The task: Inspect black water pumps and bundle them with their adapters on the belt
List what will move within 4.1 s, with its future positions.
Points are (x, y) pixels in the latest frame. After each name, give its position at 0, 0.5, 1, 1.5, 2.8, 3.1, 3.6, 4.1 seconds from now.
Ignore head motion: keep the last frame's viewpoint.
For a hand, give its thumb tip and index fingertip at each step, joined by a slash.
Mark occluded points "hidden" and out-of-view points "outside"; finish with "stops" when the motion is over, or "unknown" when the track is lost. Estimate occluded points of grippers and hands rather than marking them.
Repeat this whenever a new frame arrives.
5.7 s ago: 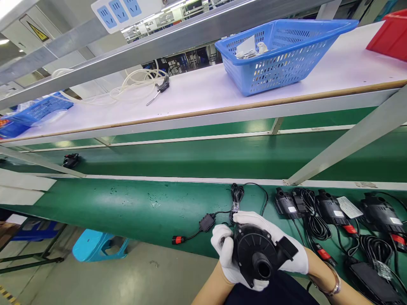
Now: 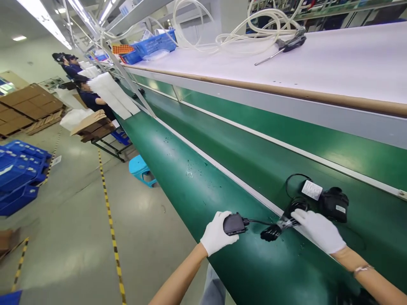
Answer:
black power adapter with red plug: (234, 224) (260, 224) (259, 215) (259, 207) (222, 146) (224, 126) (235, 133) (220, 162)
coiled black cable: (284, 222) (301, 207) (299, 198) (297, 193) (265, 152) (246, 143) (241, 136) (241, 136)
left hand: (237, 239)/(231, 216) (263, 250)/(249, 203) (256, 242)/(252, 204) (243, 220)/(248, 201) (223, 158)/(230, 166) (224, 136)/(228, 139) (232, 144)/(229, 146) (253, 152)/(249, 150)
right hand: (304, 219)/(291, 217) (314, 205)/(310, 203) (312, 199)/(306, 196) (309, 194)/(304, 192) (276, 151)/(271, 149) (261, 143)/(254, 141) unknown

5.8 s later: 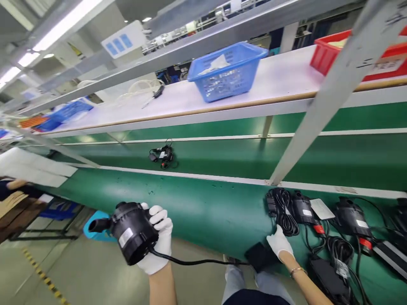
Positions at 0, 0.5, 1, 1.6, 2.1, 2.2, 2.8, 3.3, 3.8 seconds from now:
black water pump: (132, 232) (74, 245) (153, 223) (206, 228) (207, 209) (204, 196) (226, 152) (224, 195) (222, 215)
black power adapter with red plug: (272, 204) (263, 203) (271, 211) stops
left hand: (142, 220)/(143, 205) (41, 259)/(87, 218) (133, 225)/(152, 209) (184, 225)/(192, 216) (192, 205)/(200, 200) (195, 190)/(194, 187) (231, 157)/(227, 150) (214, 188)/(224, 188) (211, 207)/(224, 212)
right hand: (269, 232)/(271, 224) (247, 217)/(248, 221) (273, 231)/(274, 233) (216, 250)/(210, 225) (226, 244)/(234, 253) (226, 234)/(233, 243) (232, 188)/(230, 193) (238, 210)/(244, 221) (228, 233)/(232, 246)

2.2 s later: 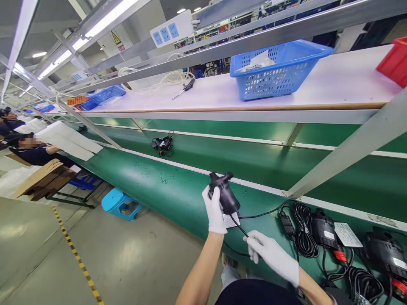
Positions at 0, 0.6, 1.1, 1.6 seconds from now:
black water pump: (225, 194) (251, 154) (246, 197) (243, 216)
left hand: (217, 186)/(215, 183) (255, 160)/(252, 152) (236, 188)/(247, 190) (232, 206)/(247, 215)
right hand: (243, 236)/(248, 246) (251, 192)/(248, 197) (263, 215)/(268, 228) (253, 236)/(254, 250)

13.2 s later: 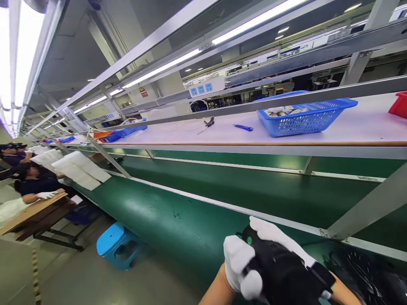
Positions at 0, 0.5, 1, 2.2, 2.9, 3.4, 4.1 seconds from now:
black water pump: (280, 271) (282, 233) (268, 215) (323, 184) (301, 189) stops
black power adapter with red plug: hidden hidden hidden hidden hidden (320, 293) (268, 231)
coiled black cable: (356, 273) (356, 273) (356, 273) (356, 273) (340, 273) (329, 272) (311, 221)
right hand: (296, 284)/(282, 254) (294, 235)/(256, 225) (272, 202)/(270, 204) (309, 190)/(319, 193) (299, 212)/(302, 206) (309, 252)/(310, 250) (291, 199)/(289, 204)

